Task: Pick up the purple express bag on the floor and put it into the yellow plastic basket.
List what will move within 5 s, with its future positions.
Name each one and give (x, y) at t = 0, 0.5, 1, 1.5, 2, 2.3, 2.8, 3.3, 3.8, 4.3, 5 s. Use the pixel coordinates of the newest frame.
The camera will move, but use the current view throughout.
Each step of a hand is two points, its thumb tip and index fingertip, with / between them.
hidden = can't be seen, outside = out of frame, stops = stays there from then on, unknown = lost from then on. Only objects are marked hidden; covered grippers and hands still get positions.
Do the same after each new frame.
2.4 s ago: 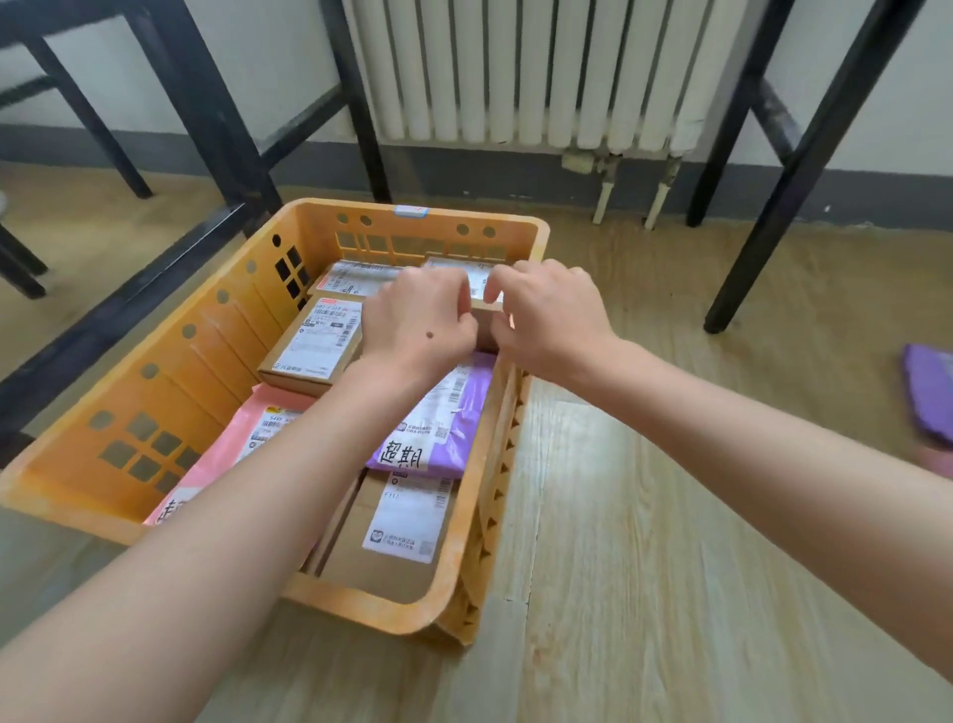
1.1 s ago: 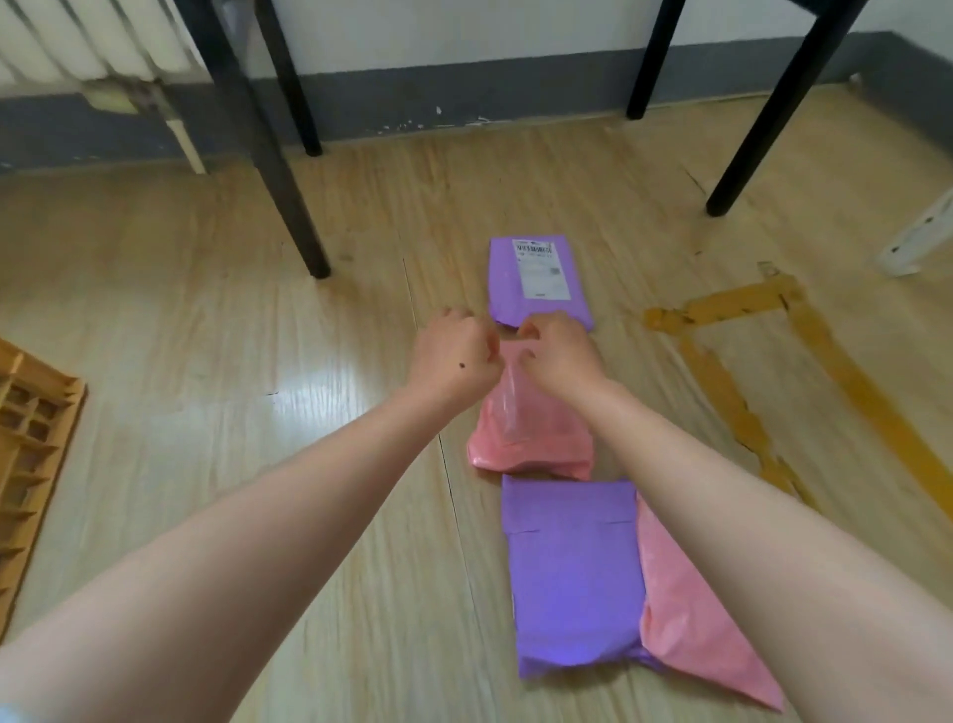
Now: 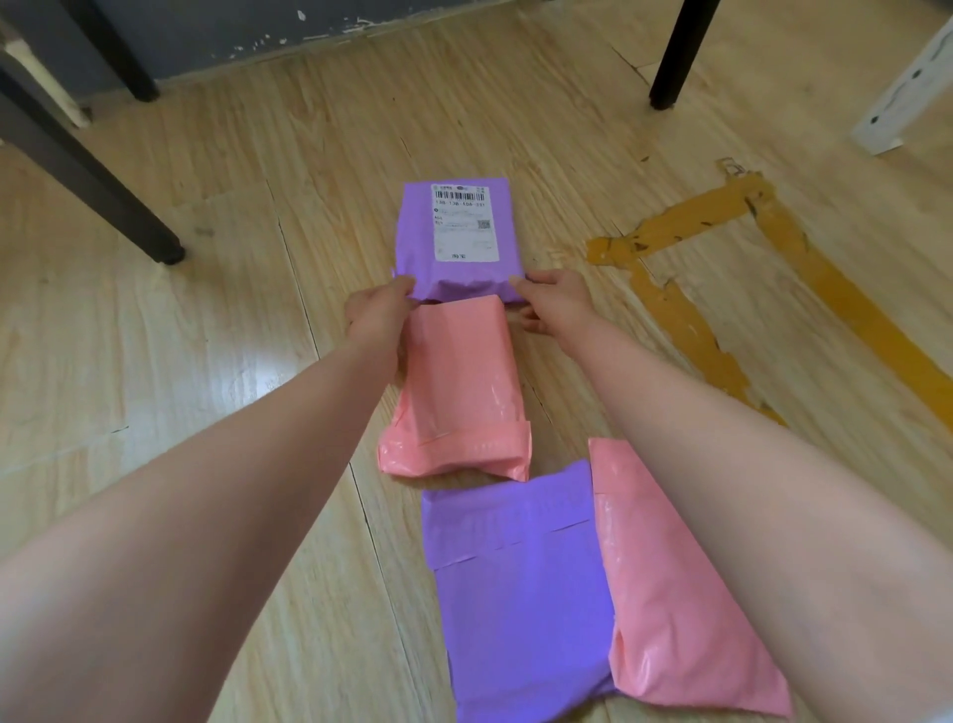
purple express bag with white label: (459, 240) (440, 262) (254, 231) outside hidden hidden outside outside outside stops
left hand: (415, 285)/(418, 296) (403, 256)/(385, 278) (195, 279)/(192, 254) unknown
right hand: (509, 281)/(516, 285) (503, 296)/(495, 283) (366, 321)/(341, 304) unknown

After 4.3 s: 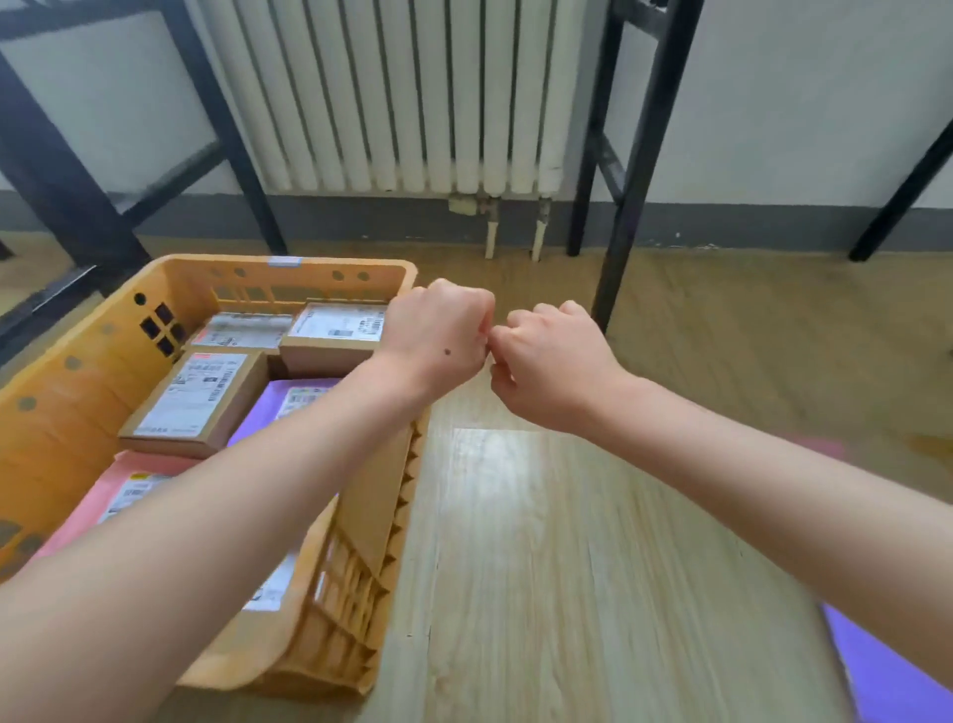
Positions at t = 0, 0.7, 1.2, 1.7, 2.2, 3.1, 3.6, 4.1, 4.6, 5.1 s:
purple express bag with handwritten sticker: (886, 674) (886, 674) (897, 665) (852, 574) (690, 439) (171, 470) (232, 561) (246, 568) (245, 566) (251, 589)
left hand: (479, 322)/(481, 328) (828, 496)/(820, 494) (853, 623)/(849, 637) (889, 531)/(858, 539) (709, 351)/(686, 325) (143, 415)/(137, 419) (179, 525)/(154, 516) (200, 538)/(181, 529) (221, 516)/(177, 514) (280, 413)/(264, 415)
right hand: (490, 357)/(507, 360) (905, 519)/(911, 524) (867, 636)/(893, 614) (849, 550)/(872, 542) (720, 435)/(739, 429) (249, 407)/(251, 392) (289, 482)/(309, 490) (304, 483)/(313, 486) (310, 440)/(306, 442) (336, 403)/(339, 410)

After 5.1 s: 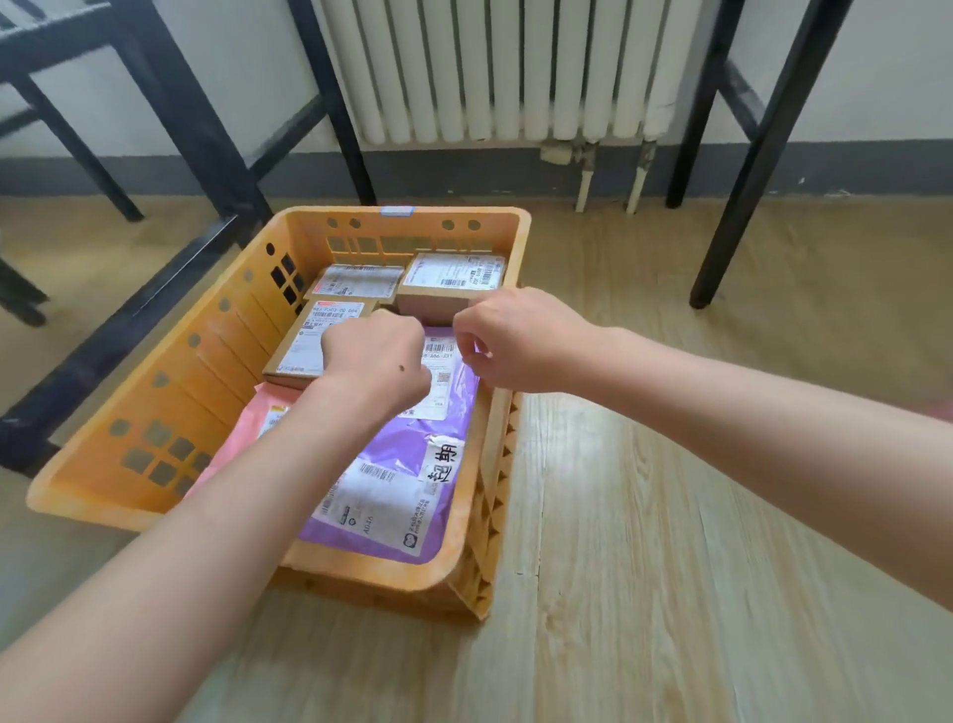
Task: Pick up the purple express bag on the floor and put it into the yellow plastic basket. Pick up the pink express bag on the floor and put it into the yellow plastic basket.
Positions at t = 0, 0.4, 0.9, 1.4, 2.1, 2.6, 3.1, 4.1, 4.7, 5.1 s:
small thick pink express bag: outside outside outside outside outside outside outside (576, 220) (261, 368) (236, 439)
left hand: (413, 353)/(400, 354) (642, 292)/(630, 295) (888, 388)/(871, 394) (942, 463)/(930, 431) outside/(917, 416) (853, 457)/(848, 457) (811, 415)/(803, 417) (515, 243)/(510, 240) (224, 350)/(219, 358) (198, 407)/(190, 407)
right hand: (473, 343)/(474, 350) (677, 308)/(671, 321) outside (940, 466)/(952, 467) (951, 464)/outside (949, 466)/(893, 445) (921, 415)/(903, 408) (631, 243)/(642, 196) (337, 355)/(340, 362) (311, 435)/(320, 422)

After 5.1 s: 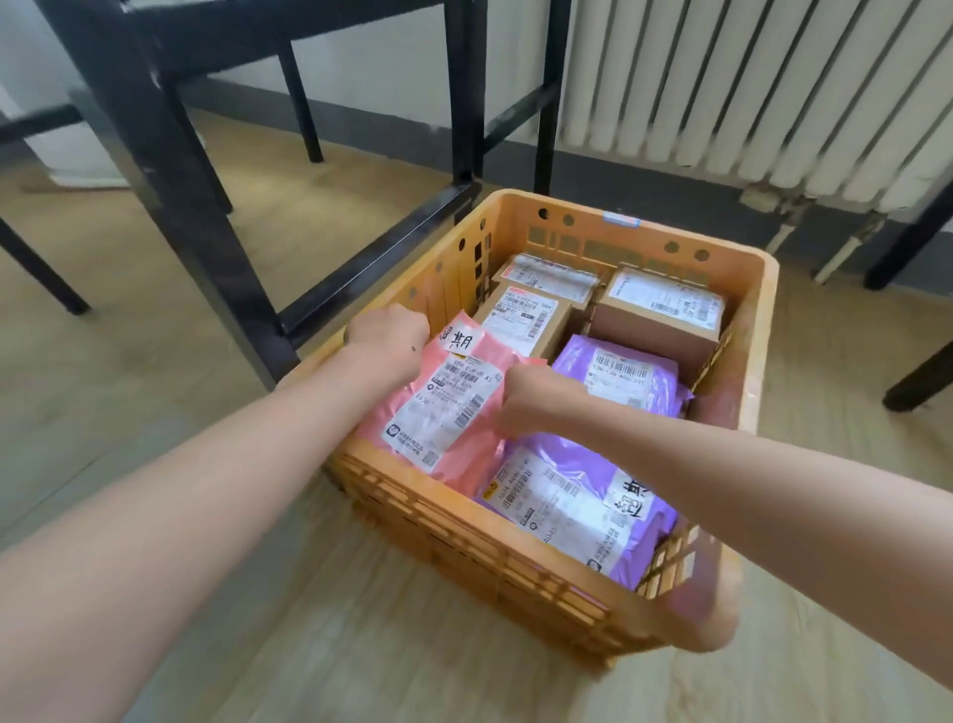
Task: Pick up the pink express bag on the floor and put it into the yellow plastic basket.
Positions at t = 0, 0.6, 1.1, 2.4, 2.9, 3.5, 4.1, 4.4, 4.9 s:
small thick pink express bag: (444, 405) (449, 428) (431, 443) stops
left hand: (403, 360)/(401, 359) (398, 389)/(404, 385) (501, 358)/(493, 348) outside outside outside outside outside (903, 272)/(889, 267)
right hand: (497, 421)/(515, 412) (491, 441)/(502, 437) (558, 381)/(569, 391) outside outside outside outside outside outside

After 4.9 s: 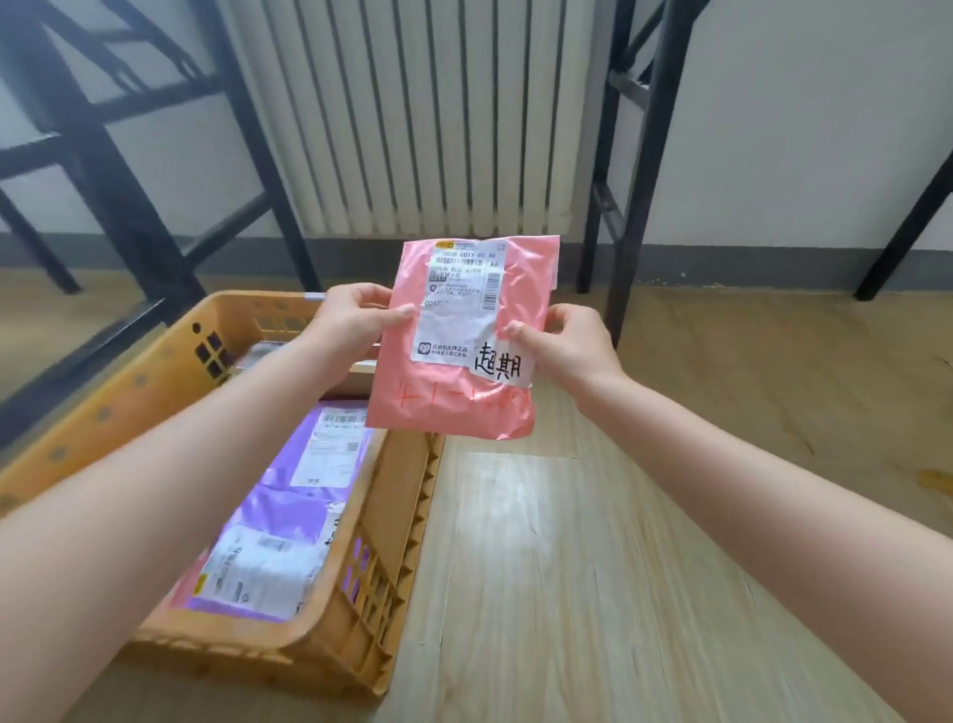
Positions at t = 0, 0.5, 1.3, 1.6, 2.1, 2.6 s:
flat pink express bag with red writing: (465, 337) (224, 433) (303, 465) (310, 463) (304, 459) (300, 477)
left hand: (417, 307)/(410, 306) (192, 407)/(191, 400) (272, 429)/(271, 426) (276, 421)/(282, 423) (293, 501)/(334, 432) (309, 455)/(323, 404)
right hand: (507, 321)/(518, 326) (275, 407)/(311, 399) (356, 440)/(360, 439) (354, 442)/(363, 438) (303, 502)/(336, 449) (320, 462)/(332, 413)

